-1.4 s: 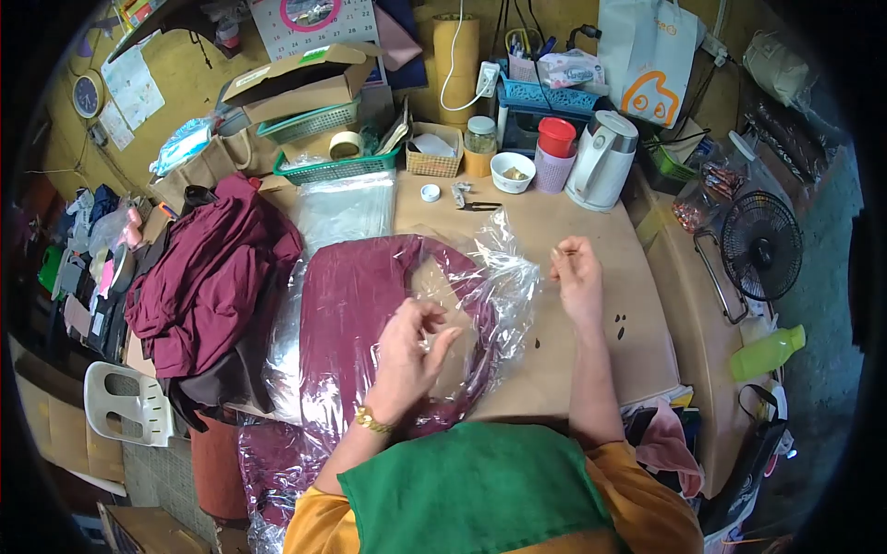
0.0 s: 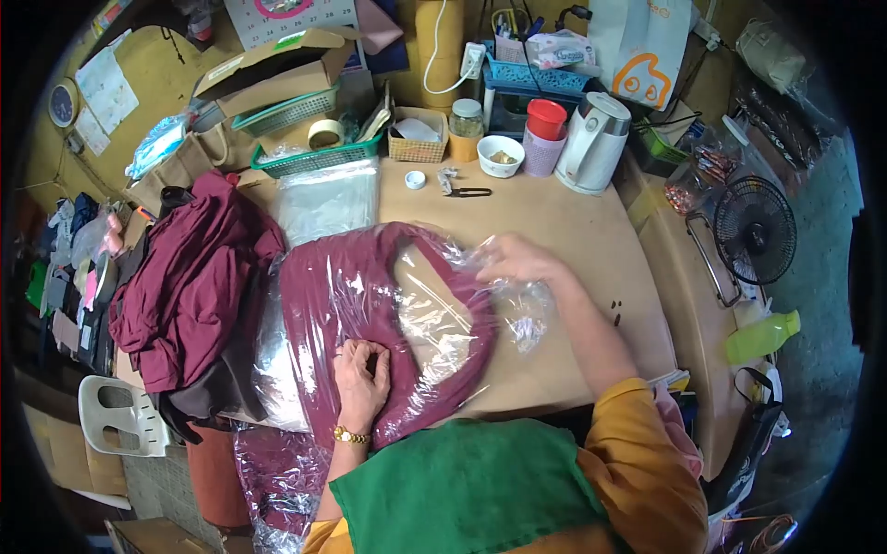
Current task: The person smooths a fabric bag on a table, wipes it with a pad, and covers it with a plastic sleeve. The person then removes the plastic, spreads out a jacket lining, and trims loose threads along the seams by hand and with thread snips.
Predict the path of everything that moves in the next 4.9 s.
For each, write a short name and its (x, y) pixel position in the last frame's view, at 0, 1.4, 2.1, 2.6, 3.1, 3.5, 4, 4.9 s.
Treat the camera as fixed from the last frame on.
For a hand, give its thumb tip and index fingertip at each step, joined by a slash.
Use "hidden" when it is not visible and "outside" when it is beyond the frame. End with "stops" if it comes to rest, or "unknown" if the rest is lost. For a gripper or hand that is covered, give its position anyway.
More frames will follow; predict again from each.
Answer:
maroon bag in clear plastic sleeve: (374, 325) (446, 303) (443, 302) (434, 311) (431, 318) (425, 317) (264, 436) (281, 480)
left hand: (385, 354)/(380, 354) (265, 370)/(278, 354) (289, 352)/(275, 339) (263, 346)/(249, 345) (291, 361)/(236, 345) (287, 370)/(235, 353) (193, 520)/(191, 516) (264, 481)/(260, 486)
right hand: (492, 250)/(496, 231) (512, 304)/(531, 251) (417, 259)/(424, 222) (418, 262)/(424, 224) (417, 257)/(420, 226) (449, 343)/(445, 312) (340, 383)/(323, 375) (312, 498)/(300, 490)

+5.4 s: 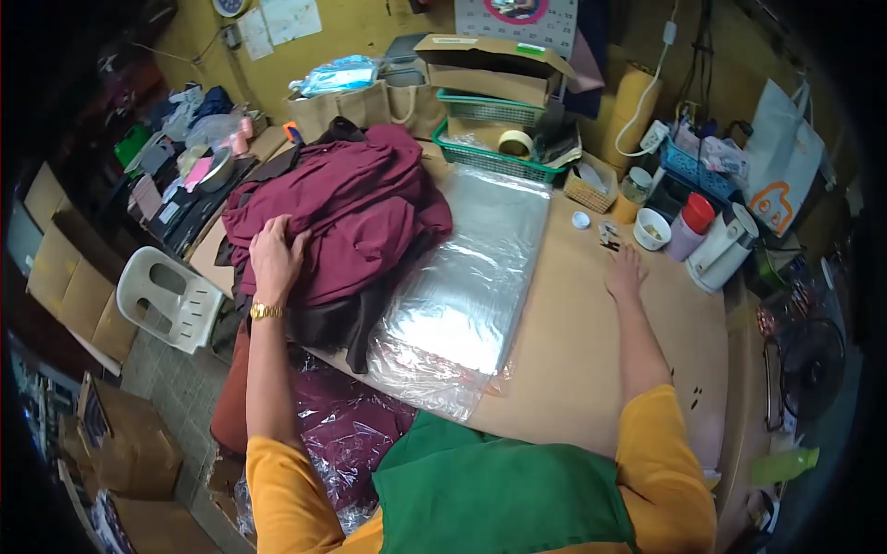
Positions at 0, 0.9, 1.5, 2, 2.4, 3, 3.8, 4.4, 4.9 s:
maroon fabric bag with dark lining: (326, 229) (529, 320) (558, 346) (557, 356) (549, 354) (559, 364) (589, 371) (588, 379) (598, 375)
black thread snips: (611, 247) hidden hidden (702, 328) (581, 354) (570, 276) (551, 325) (559, 345) (560, 346)
left hand: (307, 235)/(288, 216) (515, 364)/(501, 316) (516, 414)/(471, 346) (514, 410)/(500, 358) (475, 321)/(448, 281) (479, 293)/(457, 262) (469, 320)/(460, 293) (491, 326)/(498, 331) (446, 312)/(457, 321)
right hand: (609, 258)/(621, 248) (557, 358)/(551, 337) (490, 381)/(501, 351) (688, 330)/(694, 317) (580, 358)/(586, 335) (554, 283)/(544, 278) (526, 332)/(532, 330) (534, 347)/(544, 345) (537, 340)/(546, 348)

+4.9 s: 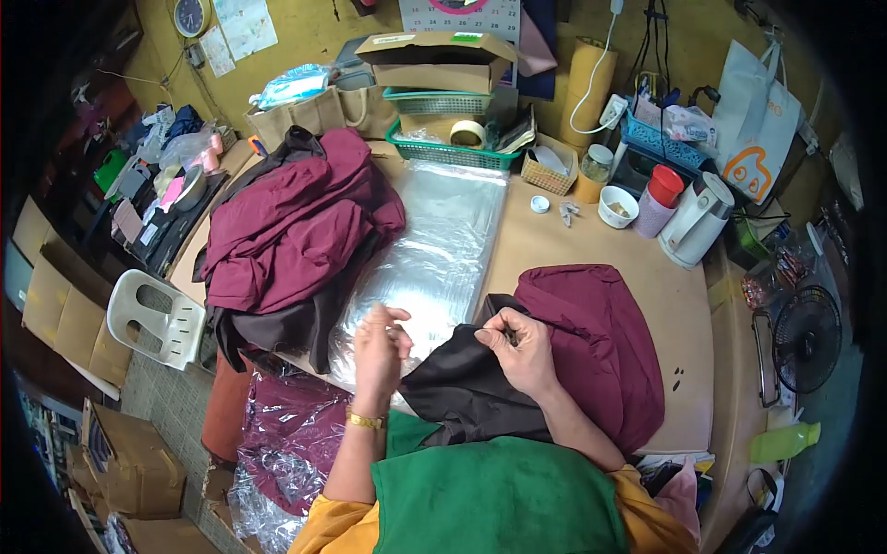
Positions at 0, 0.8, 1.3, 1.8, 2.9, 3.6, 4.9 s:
maroon fabric bag with dark lining: (547, 363) (554, 365) (564, 360) (579, 362) (554, 369) (555, 367) (577, 366)
black thread snips: (509, 335) (515, 326) (487, 331) (486, 331) (537, 317) (518, 328) (487, 334)
left hand: (384, 308)/(398, 317) (445, 322)/(452, 332) (454, 314)/(460, 321) (461, 320)/(463, 324) (437, 309)/(445, 321) (472, 356)/(465, 318) (459, 316)/(467, 326)
right hand: (478, 331)/(489, 338) (484, 329)/(489, 331) (494, 342)/(501, 329) (500, 337)/(505, 338) (506, 323)/(513, 321) (485, 333)/(503, 344) (495, 338)/(501, 340)

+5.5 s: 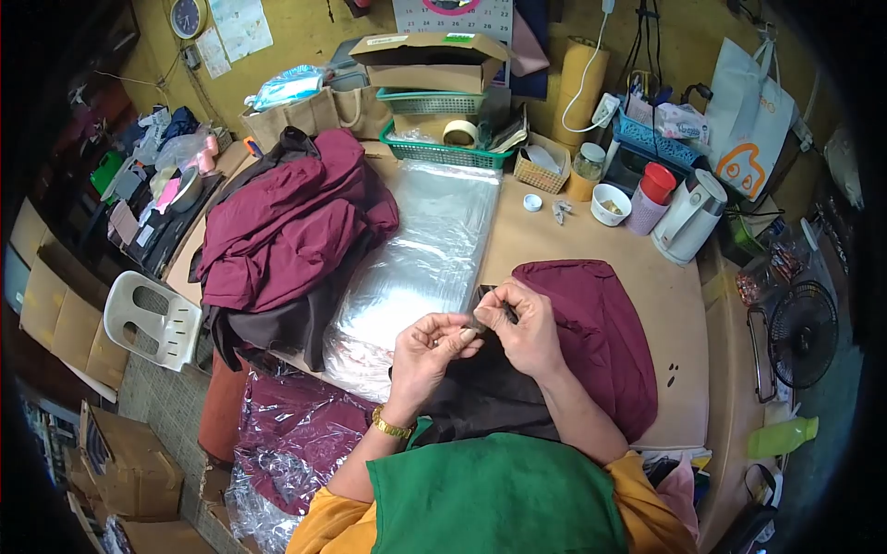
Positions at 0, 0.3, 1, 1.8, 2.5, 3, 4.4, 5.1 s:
maroon fabric bag with dark lining: (554, 357) (553, 359) (560, 358) (549, 352) (532, 323) (544, 310) (558, 309) (547, 307)
black thread snips: (507, 313) (504, 316) (498, 330) (591, 260) (562, 288) (541, 312) (464, 339) (526, 314)
left hand: (461, 330)/(464, 321) (454, 326)/(458, 318) (461, 330)/(444, 308) (448, 336)/(434, 355) (442, 346)/(445, 358) (438, 343)/(433, 362) (438, 348)/(451, 353) (380, 327)/(381, 311)
right hand: (474, 312)/(486, 313) (482, 319)/(494, 310) (479, 332)/(488, 324) (570, 248)/(565, 259) (544, 273)/(551, 244) (540, 315)/(528, 296) (474, 348)/(482, 341) (512, 304)/(503, 317)

